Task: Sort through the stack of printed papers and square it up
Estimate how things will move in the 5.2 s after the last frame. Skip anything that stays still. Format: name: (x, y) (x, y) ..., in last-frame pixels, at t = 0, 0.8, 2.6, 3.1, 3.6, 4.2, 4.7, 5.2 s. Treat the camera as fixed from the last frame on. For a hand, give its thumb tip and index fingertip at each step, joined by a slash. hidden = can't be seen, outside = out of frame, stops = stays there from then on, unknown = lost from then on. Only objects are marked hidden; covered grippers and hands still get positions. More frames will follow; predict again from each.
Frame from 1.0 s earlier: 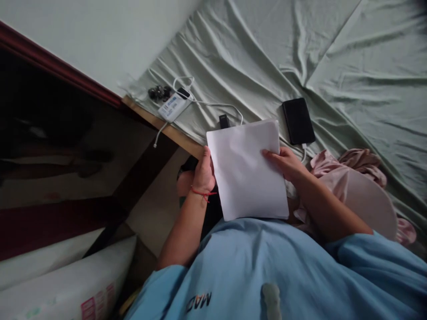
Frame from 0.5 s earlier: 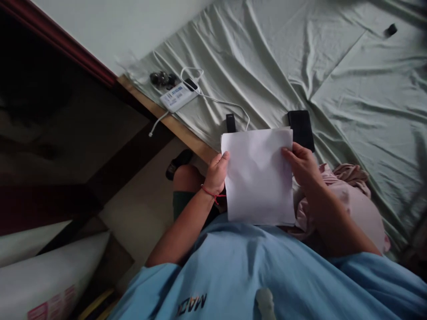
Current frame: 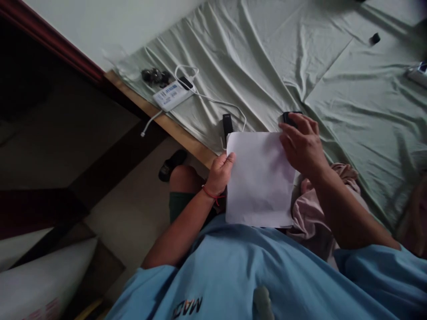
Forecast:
stack of white papers: (261, 180) (265, 181) (259, 181) (260, 183) (261, 185) (264, 167) (260, 164) (261, 164)
right hand: (282, 137)/(277, 127) (255, 135)/(243, 125) (238, 139)/(236, 141) (240, 144)/(225, 142) (271, 140)/(265, 130) (291, 159)/(290, 166) (288, 161)/(287, 164) (288, 160)/(291, 163)

